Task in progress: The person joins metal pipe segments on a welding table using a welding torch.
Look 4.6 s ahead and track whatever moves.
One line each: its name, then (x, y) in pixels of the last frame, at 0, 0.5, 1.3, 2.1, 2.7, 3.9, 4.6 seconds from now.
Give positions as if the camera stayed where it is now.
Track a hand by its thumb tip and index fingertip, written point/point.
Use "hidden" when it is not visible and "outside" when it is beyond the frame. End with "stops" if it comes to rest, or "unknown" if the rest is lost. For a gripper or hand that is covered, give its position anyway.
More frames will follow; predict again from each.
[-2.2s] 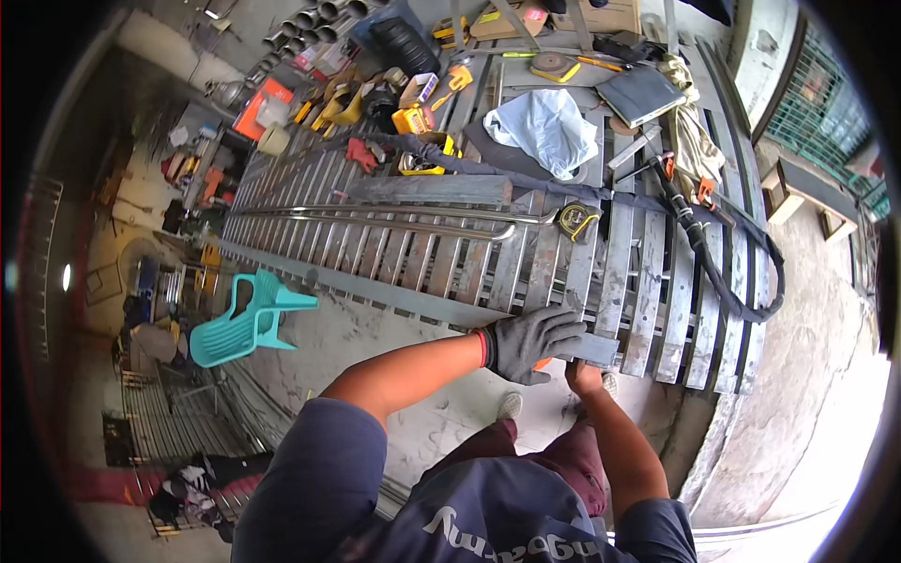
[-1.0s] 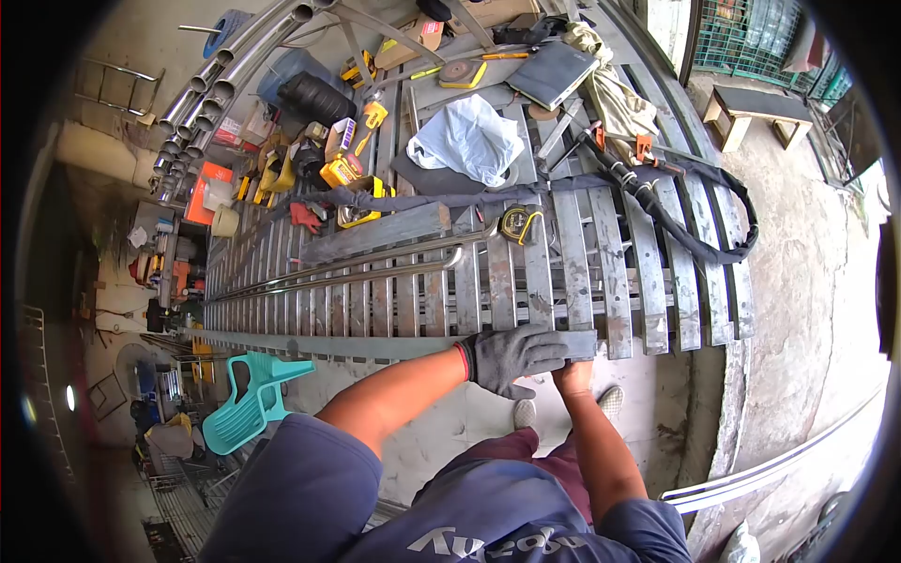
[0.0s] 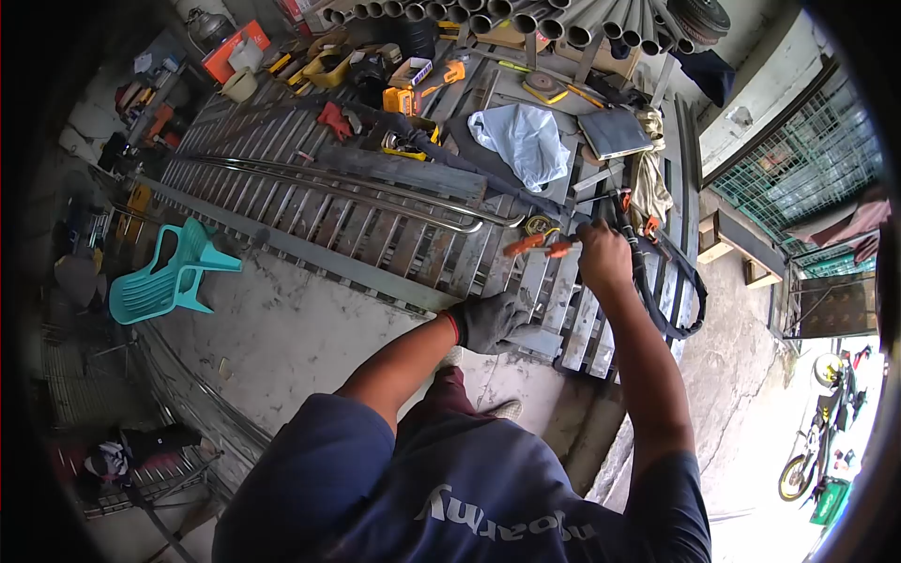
long grey rectangular metal tube: (303, 251) (279, 244) (299, 247) (318, 237) (304, 215) (260, 228) (234, 216)
orange bar clamp: (546, 243) (518, 138) stops
left hand: (511, 346)/(536, 320) (513, 341)/(532, 313) (344, 353)/(352, 332) (411, 315)/(402, 281) (223, 359)/(224, 351) (158, 184)/(161, 193) (152, 173)/(154, 171)
right hand: (588, 244)/(585, 238) (428, 225)/(434, 200) (405, 295)/(419, 269) (615, 372)/(628, 347) (391, 291)/(399, 261) (273, 204)/(287, 204) (179, 289)/(186, 290)

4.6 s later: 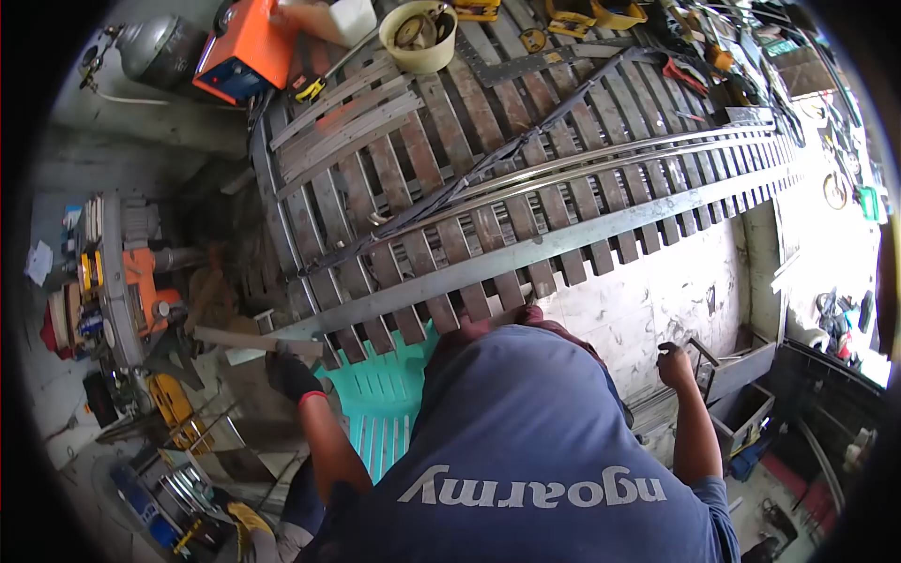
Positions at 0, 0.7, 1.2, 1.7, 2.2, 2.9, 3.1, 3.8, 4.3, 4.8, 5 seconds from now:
long grey rectangular metal tube: (591, 232) (591, 232) (746, 183) (764, 169) (779, 167) (776, 159) (764, 157) (788, 166) (799, 158) (801, 165) (801, 169)
short flat metal strip: (260, 342) (400, 119) hidden hidden hidden hidden hidden hidden hidden hidden hidden
left hand: (279, 345)/(277, 339) (429, 147)/(409, 112) (685, 262)/(695, 218) (731, 241)/(733, 204) (790, 217)/(792, 194) (802, 205)/(807, 192) (800, 191)/(797, 167) (822, 169)/(821, 152) (831, 169)/(828, 148) (813, 174)/(809, 162) (828, 160)/(827, 147)
right hand: (660, 358)/(660, 350) (588, 477)/(582, 481) (645, 404)/(644, 402) (717, 396)/(716, 395) (738, 375)/(734, 379) (782, 336)/(779, 341) (810, 291)/(808, 293) (809, 192)/(804, 195) (832, 150)/(828, 150) stops

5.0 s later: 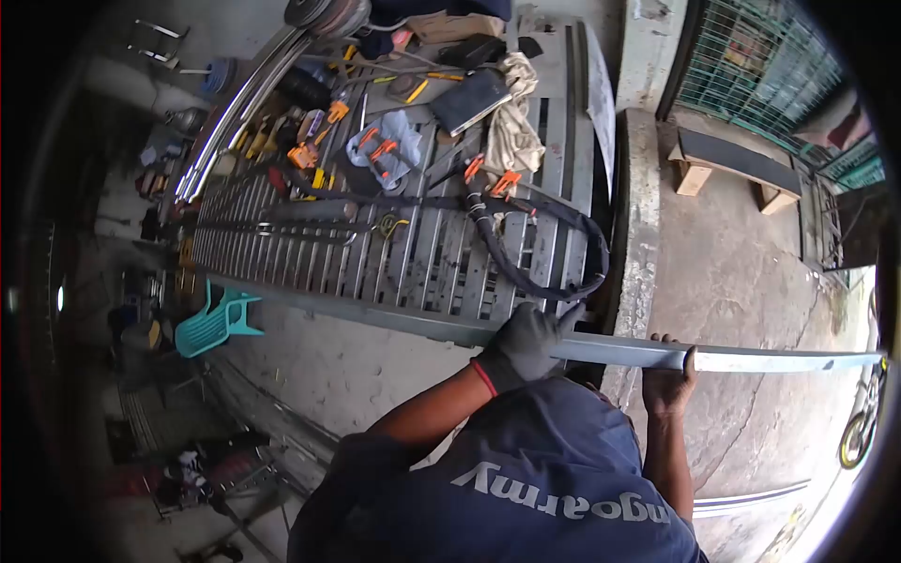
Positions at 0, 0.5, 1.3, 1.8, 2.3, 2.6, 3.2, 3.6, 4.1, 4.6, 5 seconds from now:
long grey rectangular metal tube: (563, 345) (756, 387) (755, 339) (730, 343) (708, 296) (680, 262) (627, 274) (615, 288) (616, 294) (630, 255) (564, 276)
left hand: (555, 340)/(576, 300) (381, 364)/(378, 331) (701, 367)/(702, 345) (705, 260)/(718, 228) (595, 179)/(591, 146) (600, 179)/(586, 142) (597, 175)/(585, 143) (587, 172)/(574, 146) (539, 165)/(536, 153) (584, 170)/(583, 148) (545, 173)/(549, 154)
right hand: (697, 343)/(680, 341) (753, 367)/(753, 370) (765, 348)/(762, 353) (734, 346)/(731, 351) (701, 319)/(698, 321) (627, 303)/(625, 322) (554, 288)/(548, 292) (715, 331)/(711, 309) (701, 322)/(697, 315) (579, 288)/(572, 285) (524, 277)/(520, 277)

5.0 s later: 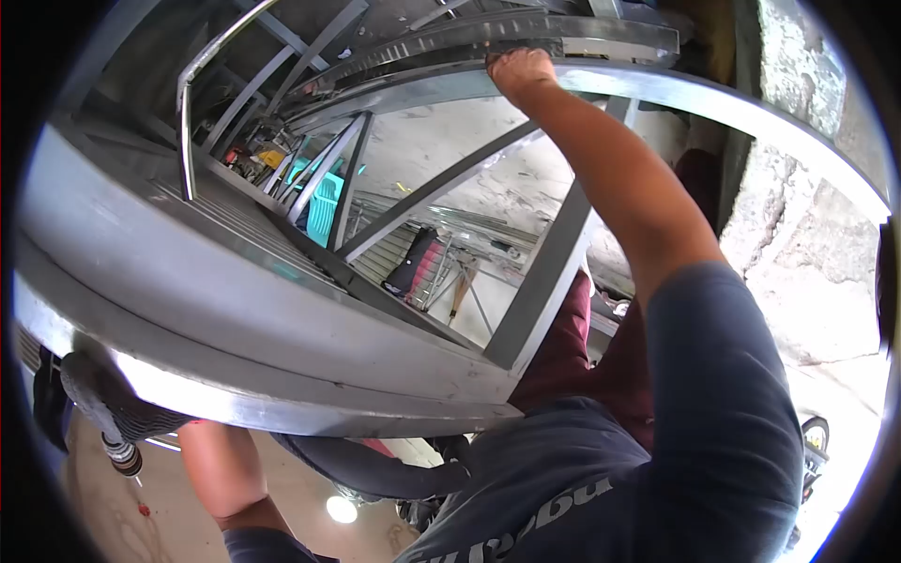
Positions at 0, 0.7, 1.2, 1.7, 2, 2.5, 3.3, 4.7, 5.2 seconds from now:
long grey rectangular metal tube: (577, 76) hidden (759, 219) (603, 130) (535, 105) (497, 119) (439, 462) hidden hidden
black welding torch: (223, 278) (223, 278) (223, 278) (223, 278) (223, 278) (223, 278) (223, 278) (223, 278) (195, 276)
right hand: (507, 71)/(504, 67) (813, 256)/(832, 210) (872, 259)/(877, 237) (595, 96)/(593, 76) (559, 86)/(547, 60) (693, 105)/(688, 80) (742, 283)/(744, 246) (387, 350)/(383, 339) (221, 288)/(185, 294)

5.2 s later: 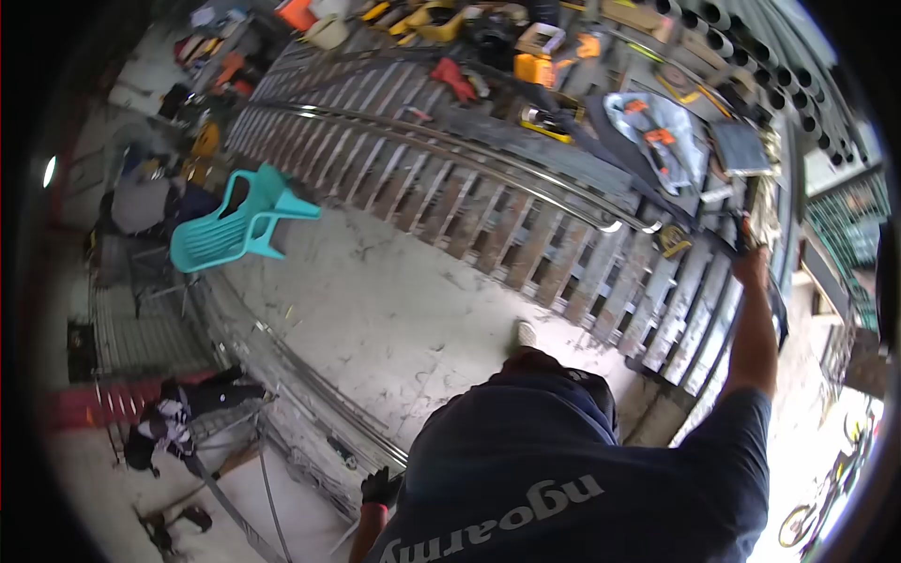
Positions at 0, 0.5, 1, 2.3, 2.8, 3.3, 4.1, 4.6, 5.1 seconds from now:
black welding torch: (743, 239) (775, 261) (748, 308) (464, 387) (504, 370) (521, 195) (522, 195) (508, 236) (473, 246)
steel pipe with bent end: (443, 152) (443, 152) (443, 152) (501, 204) (476, 191) (441, 164) (357, 136) (335, 136) (314, 163)
steel pipe with bent end: (465, 145) (465, 145) (465, 145) (465, 145) (465, 145) (466, 134) (395, 124) stops
left hand: (401, 480)/(385, 469) (396, 325)/(374, 287) (460, 221)/(480, 203) (518, 231)/(551, 218) (516, 199)/(520, 187) (502, 147)/(529, 116) (470, 187)/(473, 179) (446, 190)/(440, 181) (393, 204)/(397, 190)
right hand: (741, 255)/(756, 246) (782, 282)/(788, 272) (722, 351)/(753, 345) (474, 380)/(500, 409) (497, 370)/(513, 393) (489, 227)/(502, 223) (519, 222)/(537, 215) (522, 235)/(531, 248) (482, 231)/(484, 241)

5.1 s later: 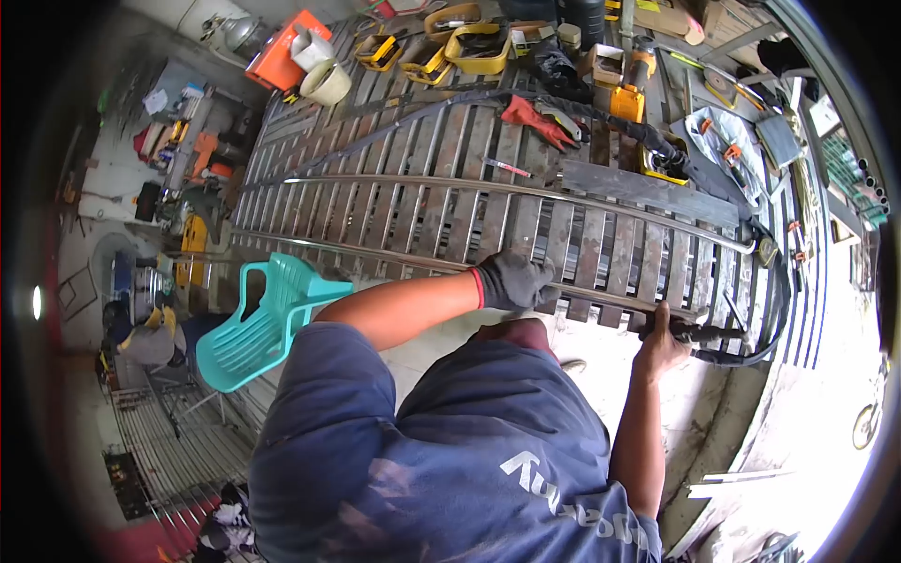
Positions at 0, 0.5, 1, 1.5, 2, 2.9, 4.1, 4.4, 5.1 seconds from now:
black welding torch: (697, 334) (704, 286) (663, 287) (664, 304) (662, 300) (663, 299) (660, 307) (664, 271) (665, 258)
steel pipe with bent end: (436, 265) (496, 231) (498, 241) (506, 245) (513, 246) (528, 246) (527, 249) (527, 228) (530, 224)
steel pipe with bent end: (514, 189) (514, 189) (514, 189) (561, 210) (595, 175) stops
short metal angle channel: (655, 194) (655, 194) (655, 194) (655, 194) (627, 227) (606, 212) (612, 234) (613, 237) (620, 245)
left hand: (556, 294)/(547, 275) (544, 258)/(523, 243) (587, 194)/(596, 165) (598, 213)/(594, 190) (592, 198)/(591, 204) (570, 172)/(567, 205) (582, 193)/(577, 214) (585, 209)/(574, 232) (586, 244)/(609, 211)
right hand: (666, 305)/(666, 312) (661, 265)/(664, 279) (623, 274)/(627, 288) (624, 283)/(627, 297) (625, 280)/(628, 295) (626, 278)/(628, 295) (628, 281)/(627, 297) (630, 254)/(632, 269) (631, 247)/(635, 262)

